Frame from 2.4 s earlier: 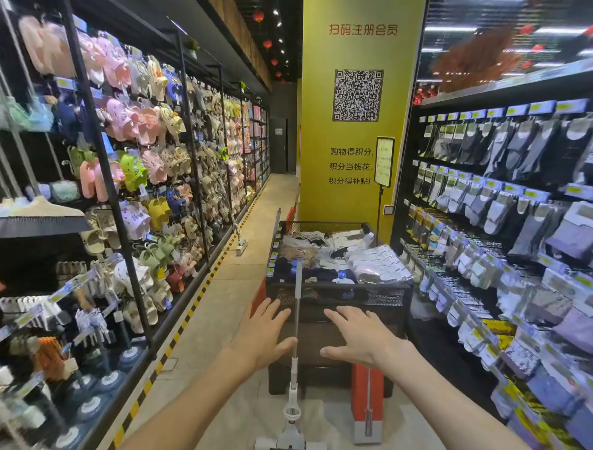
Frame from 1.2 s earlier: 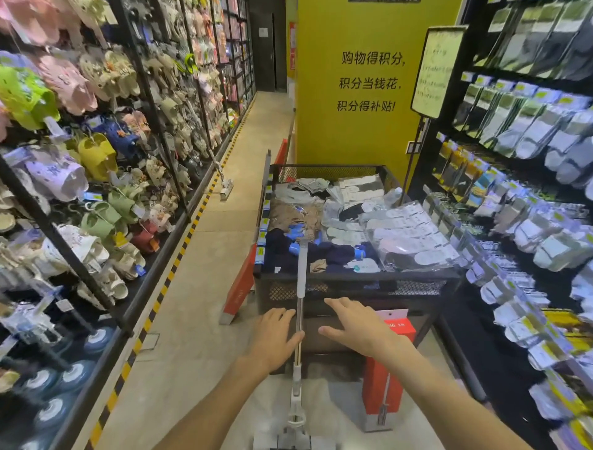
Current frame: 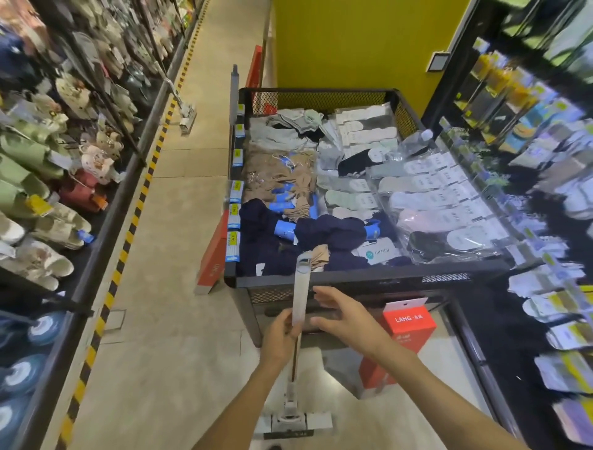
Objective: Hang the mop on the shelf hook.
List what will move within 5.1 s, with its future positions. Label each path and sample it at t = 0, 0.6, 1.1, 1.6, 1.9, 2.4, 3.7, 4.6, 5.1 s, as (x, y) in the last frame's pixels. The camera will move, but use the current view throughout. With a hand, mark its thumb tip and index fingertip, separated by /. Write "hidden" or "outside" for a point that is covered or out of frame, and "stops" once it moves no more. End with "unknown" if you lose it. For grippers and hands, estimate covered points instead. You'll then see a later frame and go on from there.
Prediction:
white mop with steel pole: (295, 360) (295, 376) (253, 396) outside outside hidden hidden hidden hidden
left hand: (305, 323)/(302, 313) (304, 357)/(303, 345) (236, 401)/(230, 379) outside unknown
right hand: (309, 323)/(313, 291) (301, 339)/(303, 323) (201, 418)/(195, 377) unknown

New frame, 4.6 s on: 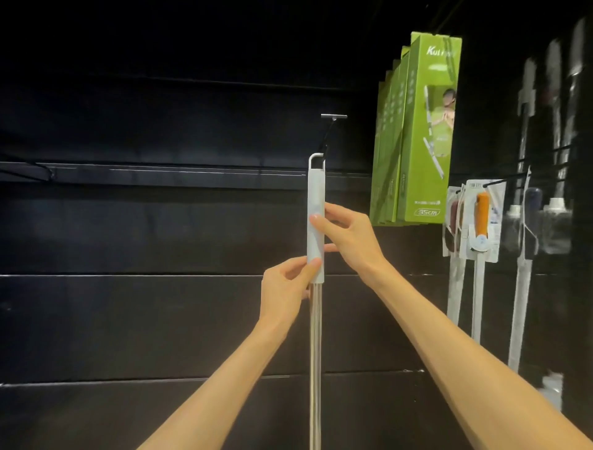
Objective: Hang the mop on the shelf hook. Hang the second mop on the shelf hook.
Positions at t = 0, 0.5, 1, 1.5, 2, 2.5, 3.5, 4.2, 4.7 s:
white mop with steel pole: (315, 390) (314, 365) (305, 341) (305, 349) (305, 349) (305, 349) hidden hidden hidden
left hand: (315, 258)/(314, 254) (312, 258)/(312, 257) (305, 254)/(304, 254) (310, 282)/(299, 263) (362, 428)/(355, 384) outside unknown
right hand: (314, 217)/(315, 204) (309, 226)/(310, 218) (303, 228)/(305, 220) (311, 257)/(317, 242) (381, 436)/(388, 379) outside unknown

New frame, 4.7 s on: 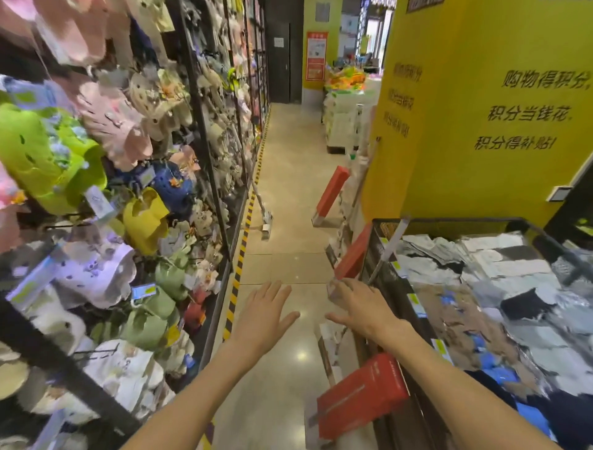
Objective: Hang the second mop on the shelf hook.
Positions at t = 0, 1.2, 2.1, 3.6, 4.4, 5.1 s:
white mop with steel pole: (374, 273) (374, 273) (364, 279) (330, 250) (284, 374) hidden
left hand: (300, 308)/(289, 287) (359, 236)/(370, 230) (376, 255)/(380, 256) (339, 222)/(347, 222) (293, 355)/(300, 373) unknown
right hand: (325, 313)/(333, 278) (374, 230)/(397, 238) (376, 241)/(393, 245) (353, 202)/(364, 203) (305, 326)/(313, 329) unknown

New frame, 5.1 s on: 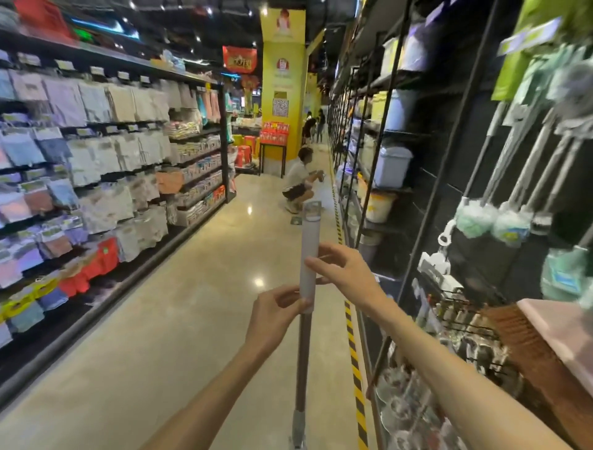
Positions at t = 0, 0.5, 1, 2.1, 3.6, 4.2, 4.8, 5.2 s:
white mop with steel pole: (303, 357) (298, 251) (310, 212) (373, 186) (434, 169) (454, 174) (469, 177) (473, 177)
left hand: (311, 299)/(312, 287) (306, 214)/(306, 205) (319, 182)/(321, 177) (383, 153)/(387, 152) (449, 119)/(457, 119) (473, 123)/(475, 125) (487, 125)/(489, 128) (489, 127)/(492, 129)
right hand: (310, 258)/(307, 245) (304, 191)/(307, 185) (320, 168)/(324, 164) (388, 143)/(391, 142) (456, 104)/(465, 103) (478, 108)/(487, 104) (495, 111)/(506, 107) (498, 113)/(508, 109)

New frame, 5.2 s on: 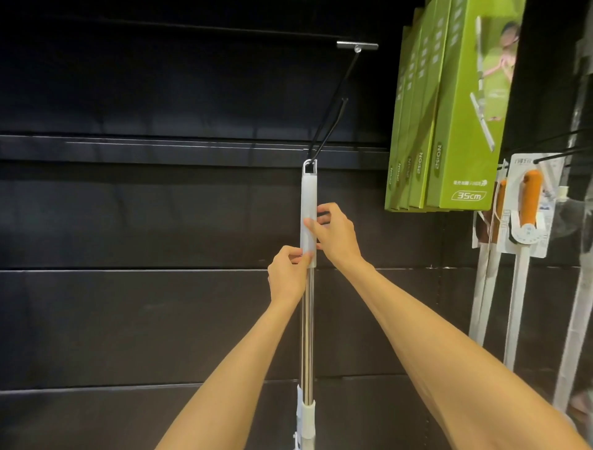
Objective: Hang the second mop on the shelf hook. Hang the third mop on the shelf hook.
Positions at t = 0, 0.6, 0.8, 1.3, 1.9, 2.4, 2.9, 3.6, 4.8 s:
left hand: (308, 250)/(302, 252) (332, 345)/(328, 315) (381, 425)/(373, 375) outside unknown
right hand: (305, 219)/(316, 211) (353, 339)/(368, 294) outside/(407, 379) outside unknown

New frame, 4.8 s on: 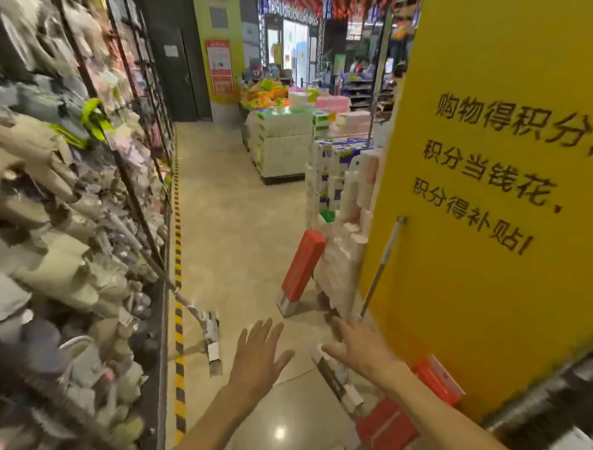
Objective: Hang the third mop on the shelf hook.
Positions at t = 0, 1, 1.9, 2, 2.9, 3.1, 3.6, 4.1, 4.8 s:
white mop with steel pole: (368, 299) (368, 299) (365, 303) (363, 300) (353, 289) (345, 288) (330, 323) outside hidden
left hand: (293, 345)/(281, 323) (369, 247)/(371, 241) (382, 258)/(383, 256) (382, 252)/(382, 256) (361, 243)/(368, 243) (350, 244)/(357, 242) (331, 278)/(342, 276) (315, 440)/outside unknown
right hand: (320, 344)/(333, 318) (378, 246)/(397, 249) (376, 240)/(392, 249) (373, 248)/(382, 246) (362, 231)/(369, 228) (353, 230)/(362, 230) (339, 262)/(346, 252) (333, 434)/(353, 443) unknown

